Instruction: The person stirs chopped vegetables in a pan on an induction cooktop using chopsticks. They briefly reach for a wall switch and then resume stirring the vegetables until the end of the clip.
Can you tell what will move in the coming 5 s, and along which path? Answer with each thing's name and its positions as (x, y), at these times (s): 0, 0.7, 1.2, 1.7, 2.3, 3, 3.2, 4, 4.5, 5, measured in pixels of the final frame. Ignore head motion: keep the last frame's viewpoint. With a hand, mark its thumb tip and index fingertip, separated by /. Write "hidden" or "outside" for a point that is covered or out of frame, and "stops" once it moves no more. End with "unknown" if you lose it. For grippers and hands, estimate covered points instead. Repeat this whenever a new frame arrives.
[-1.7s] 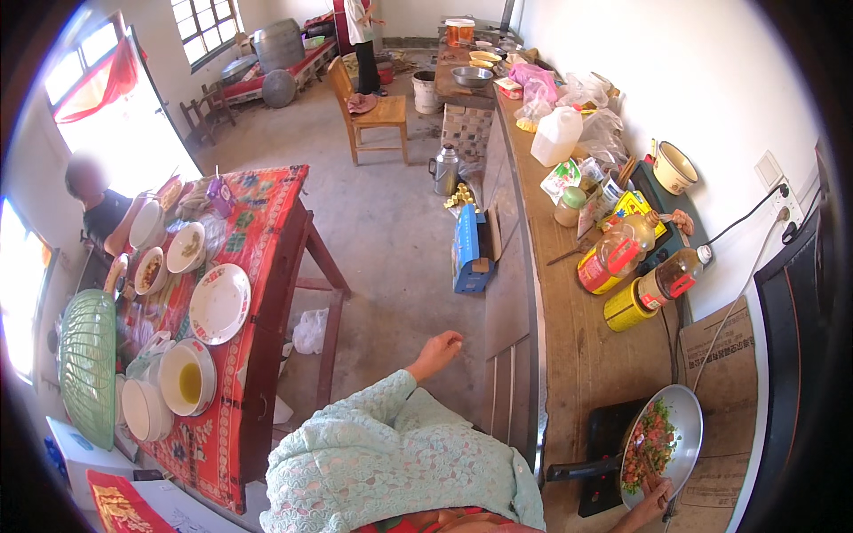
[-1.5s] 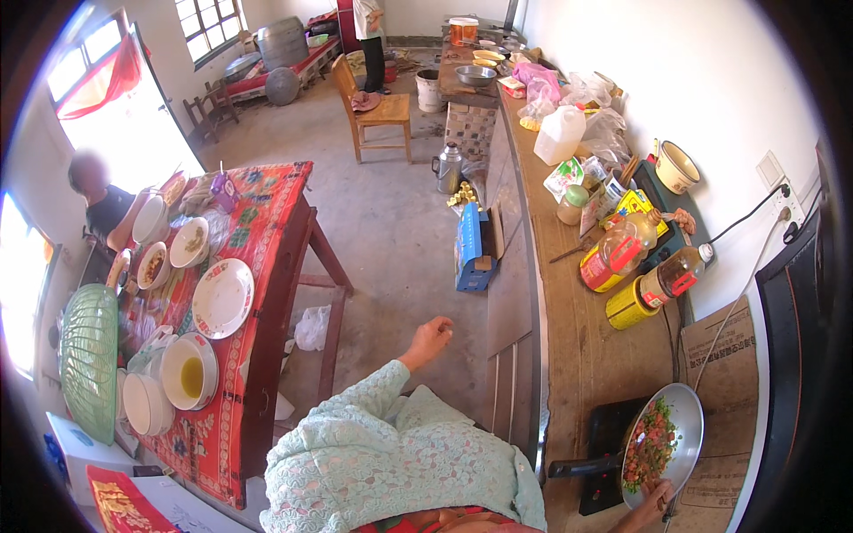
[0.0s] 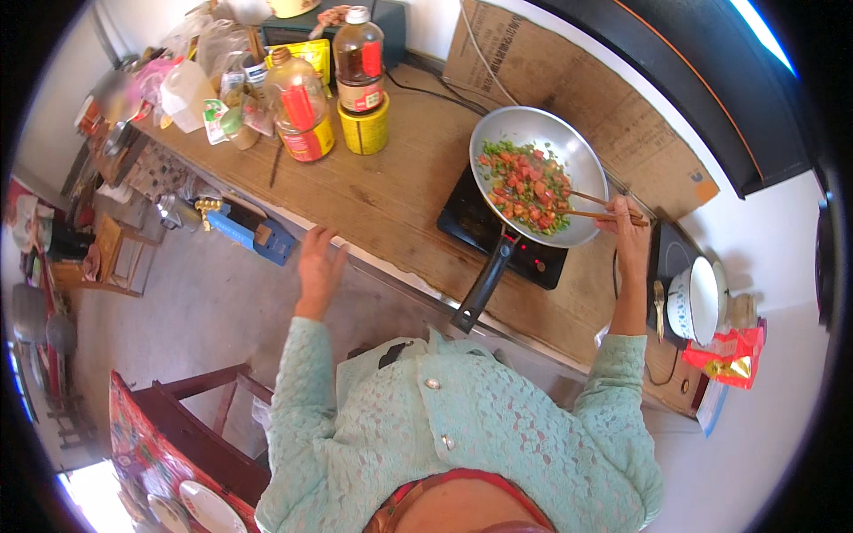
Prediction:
wooden chopsticks: (600, 209) (539, 169) (556, 171) (567, 174) (552, 186) (548, 197) (533, 187) (543, 171) (602, 205) (559, 206)
left hand: (342, 249)/(334, 230) (397, 251)/(375, 216) (414, 247)/(386, 213) unknown
right hand: (619, 198)/(608, 207) (550, 167)/(543, 170) (568, 172)/(568, 180) (583, 167)/(577, 172) (556, 178)/(549, 184) (569, 197)/(564, 203) (544, 189)/(536, 192) (549, 164)/(541, 174) (619, 203)/(608, 209) (577, 208)/(569, 211)

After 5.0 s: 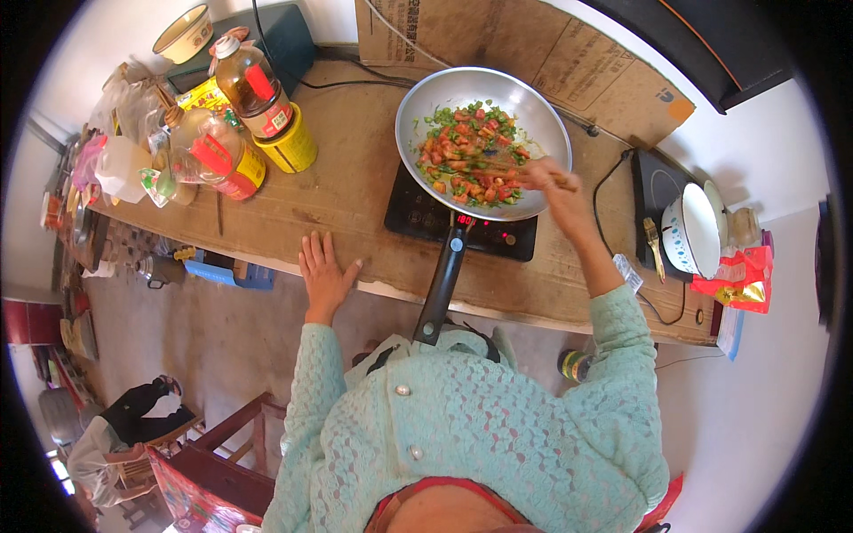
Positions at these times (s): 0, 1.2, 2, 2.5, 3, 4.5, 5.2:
wooden chopsticks: (513, 172) (539, 183) (521, 192) (519, 171) (502, 137) (487, 115) (522, 142)
right hand: (534, 170)/(526, 175) (557, 181)/(551, 189) (545, 193)/(541, 200) (533, 167)/(526, 174) (520, 139)/(515, 142) (493, 105)/(487, 117) (537, 139)/(531, 149)

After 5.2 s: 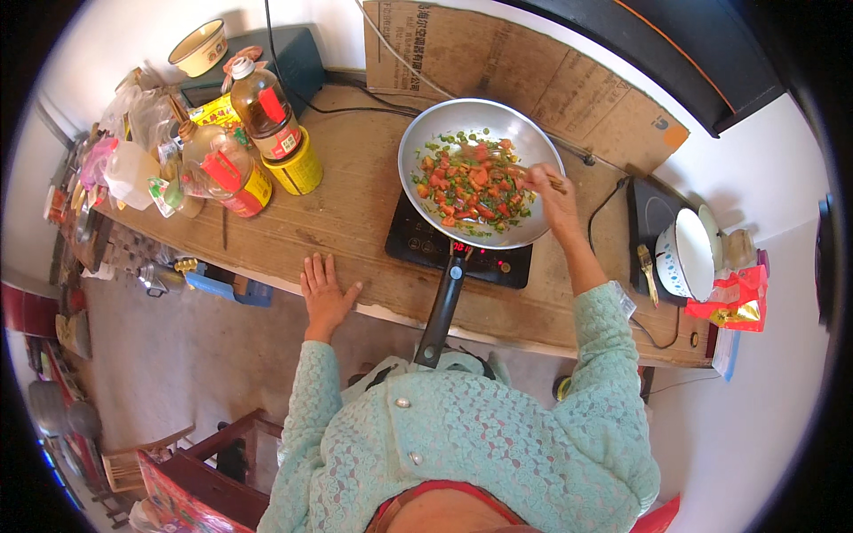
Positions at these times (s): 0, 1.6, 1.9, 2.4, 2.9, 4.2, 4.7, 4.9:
wooden chopsticks: (520, 173) (570, 207) (509, 211) (539, 233) (555, 196) (488, 166) (516, 181) (479, 194)
right hand: (534, 170)/(528, 180) (587, 197)/(578, 210) (525, 209)/(515, 218) (559, 229)/(553, 237) (567, 192)/(561, 203) (505, 155)/(496, 170) (531, 175)/(524, 186) (495, 188)/(489, 196)

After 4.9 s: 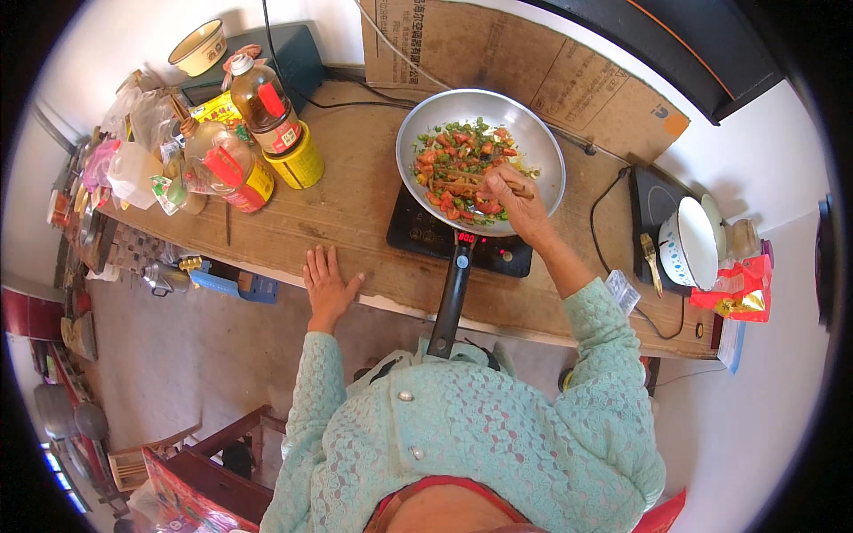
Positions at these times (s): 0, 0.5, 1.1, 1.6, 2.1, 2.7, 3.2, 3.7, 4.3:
wooden chopsticks: (480, 183) (553, 191) (567, 198) (537, 188) (483, 185) (504, 157) (536, 142) (471, 151) (516, 155)
right hand: (495, 177)/(489, 185) (566, 182)/(557, 194) (582, 193)/(572, 205) (553, 183)/(545, 192) (491, 173)/(487, 183) (515, 147)/(510, 157) (546, 136)/(536, 142) (480, 143)/(474, 153) (515, 153)/(515, 164)

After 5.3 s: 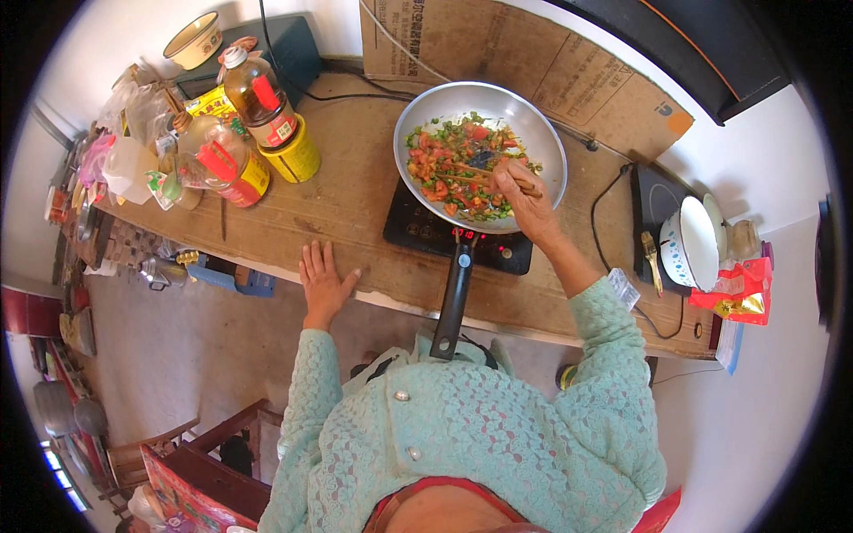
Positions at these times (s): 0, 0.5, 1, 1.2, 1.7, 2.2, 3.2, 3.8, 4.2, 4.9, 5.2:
wooden chopsticks: (488, 177) (551, 191) (563, 183) (566, 193) (536, 203) (509, 205) (494, 179) (516, 131) (501, 131) (472, 141) (552, 154)
right hand: (503, 174)/(497, 181) (562, 187)/(555, 198) (581, 179)/(572, 190) (582, 187)/(574, 200) (560, 199)/(551, 210) (530, 195)/(521, 212) (498, 179)/(496, 186) (521, 134)/(522, 140) (500, 129)/(503, 135) (496, 128)/(485, 142) (571, 142)/(561, 155)

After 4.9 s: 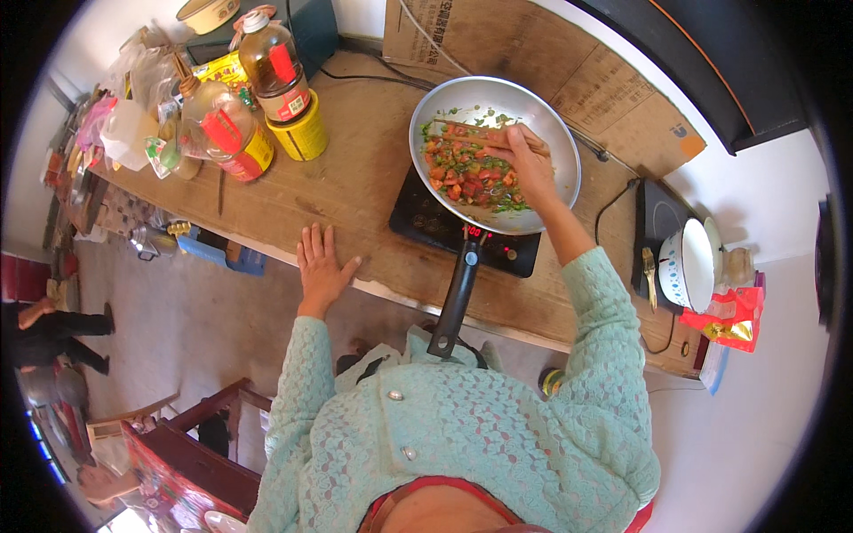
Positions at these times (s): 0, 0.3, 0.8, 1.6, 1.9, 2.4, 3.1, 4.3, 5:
wooden chopsticks: (490, 137) (569, 161) (501, 160) (528, 165) (522, 178) (524, 194) (523, 176) (552, 193) (518, 179)
left hand: (357, 260)/(328, 227) (362, 258)/(332, 227) (368, 260)/(339, 227) (364, 261)/(334, 228) (337, 250)/(327, 226) (298, 212)/(299, 198) (307, 214)/(303, 194) (300, 222)/(297, 196) (298, 222)/(296, 196)
right hand: (516, 127)/(503, 140) (590, 151)/(577, 162) (526, 151)/(513, 162) (541, 163)/(534, 172) (550, 177)/(543, 189) (548, 206)/(546, 211) (553, 168)/(552, 174) (578, 196)/(568, 203) (533, 186)/(530, 187)

